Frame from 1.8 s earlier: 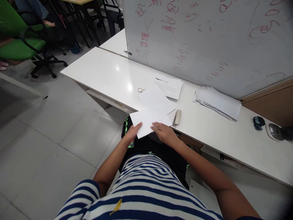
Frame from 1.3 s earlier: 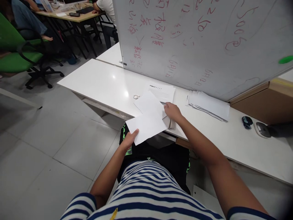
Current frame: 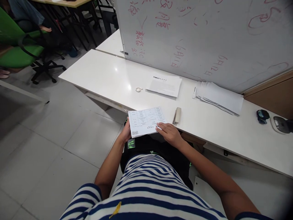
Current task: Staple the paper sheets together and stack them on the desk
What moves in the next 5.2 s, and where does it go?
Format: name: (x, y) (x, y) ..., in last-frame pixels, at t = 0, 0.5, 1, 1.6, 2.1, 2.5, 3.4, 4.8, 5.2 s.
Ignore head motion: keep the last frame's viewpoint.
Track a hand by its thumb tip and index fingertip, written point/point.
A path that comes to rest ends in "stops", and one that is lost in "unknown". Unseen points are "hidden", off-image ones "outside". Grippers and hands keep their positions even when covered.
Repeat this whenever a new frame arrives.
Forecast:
paper sheets with printed table: (146, 122) (150, 122) (152, 117) (152, 120) (152, 120) (150, 125) (235, 129) (219, 124) (220, 124)
left hand: (132, 116)/(141, 116) (133, 118)/(141, 118) (138, 120)/(143, 120) (139, 120)/(143, 118) (141, 120)/(144, 120) (137, 125)/(139, 124) (205, 123)/(206, 121) (207, 119)/(206, 119) (207, 119)/(206, 120)
right hand: (161, 131)/(155, 130) (165, 130)/(159, 128) (169, 124)/(163, 121) (165, 130)/(159, 128) (163, 133)/(159, 129) (164, 134)/(170, 124) (233, 130)/(230, 127) (221, 132)/(221, 130) (221, 132)/(221, 129)

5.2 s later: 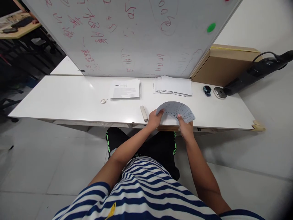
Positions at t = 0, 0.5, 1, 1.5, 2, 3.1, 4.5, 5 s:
paper sheets with printed table: (175, 110) (175, 109) (175, 109) (177, 109) (172, 132) (163, 133) stops
right hand: (178, 115)/(179, 113) (178, 115)/(179, 113) (178, 115)/(179, 114) (181, 115)/(183, 113) (179, 134)/(177, 130) (169, 134)/(168, 131) stops

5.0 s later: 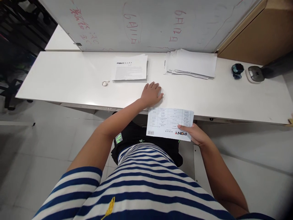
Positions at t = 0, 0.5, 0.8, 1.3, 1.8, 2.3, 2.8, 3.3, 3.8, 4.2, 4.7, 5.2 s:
left hand: (162, 94)/(161, 89) (163, 93)/(161, 91) (166, 94)/(161, 92) (163, 93)/(163, 90) (160, 92)/(162, 91) (164, 92)/(158, 96) (163, 90)/(157, 95) (164, 90)/(158, 95) (167, 92)/(159, 95) stops

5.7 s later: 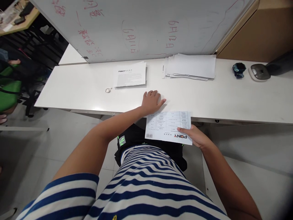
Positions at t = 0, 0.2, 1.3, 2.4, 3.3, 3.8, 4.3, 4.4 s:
paper sheets with printed table: (168, 126) (169, 127) (169, 132) (170, 126) (169, 127) stops
left hand: (165, 99)/(161, 98) (165, 100)/(161, 97) (162, 100)/(162, 97) (164, 97)/(164, 92) (163, 96)/(163, 95) (162, 95)/(162, 98) stops
right hand: (176, 128)/(174, 124) (177, 127)/(174, 123) (179, 126)/(174, 130) (178, 127)/(174, 125) (177, 128)/(175, 127) (177, 130)/(176, 126) (175, 130)/(174, 126) (175, 130)/(173, 126)

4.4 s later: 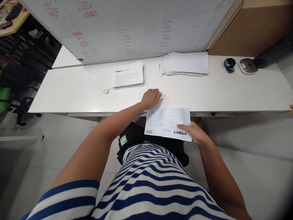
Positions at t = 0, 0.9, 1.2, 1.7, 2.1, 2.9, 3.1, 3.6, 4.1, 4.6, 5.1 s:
paper sheets with printed table: (168, 123) (168, 123) (171, 123) (207, 65) (187, 62) (187, 66) stops
white sheet with logo and text: (128, 75) (128, 75) (128, 75) (128, 75) (128, 75) (128, 77) (128, 76) (126, 97) (125, 107) (130, 113) (128, 114)
left hand: (160, 93)/(160, 96) (160, 93)/(161, 94) (161, 91)/(159, 97) (144, 94)/(146, 93) (143, 96)/(146, 93) (144, 96)/(145, 94) (143, 97)/(146, 94) (122, 93)/(126, 92) (119, 111)/(119, 108) (124, 118)/(124, 115) (123, 118)/(124, 116)
right hand: (176, 125)/(174, 121) (176, 124)/(174, 121) (180, 125)/(178, 122) (214, 71)/(212, 65) (196, 60)/(198, 59) (133, 86)/(131, 80) (135, 81)/(137, 82) (131, 102)/(129, 101) (132, 87)/(130, 78) (140, 84)/(138, 85) (135, 83)/(136, 85)

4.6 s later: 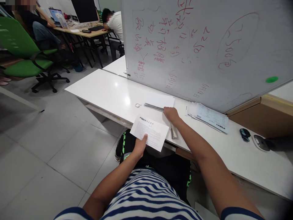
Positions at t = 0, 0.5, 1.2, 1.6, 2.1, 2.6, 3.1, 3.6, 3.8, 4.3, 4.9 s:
white sheet with logo and text: (150, 131) (147, 131) (149, 129) (151, 125) (151, 124) (145, 135) hidden hidden hidden hidden hidden
blank white paper sheet: (159, 101) (159, 100) (159, 100) (159, 102) (158, 104) (147, 127) (145, 127) (144, 130) (146, 128) (144, 127) (144, 127)
left hand: (147, 134)/(146, 131) (144, 134)/(144, 132) (147, 132)/(146, 129) (149, 128)/(149, 126) (149, 126)/(148, 125) (139, 130)/(148, 129) (143, 131)/(148, 130) (142, 131)/(147, 134) (142, 131)/(146, 134) stops
right hand: (169, 112)/(167, 112) (166, 110)/(166, 111) (166, 109)/(166, 110) (163, 110)/(165, 112) (165, 103)/(164, 103) (154, 137)/(149, 134) (150, 142)/(146, 139) (151, 135)/(149, 132) (158, 117)/(159, 110) (165, 113)/(162, 113) (166, 109)/(163, 109)

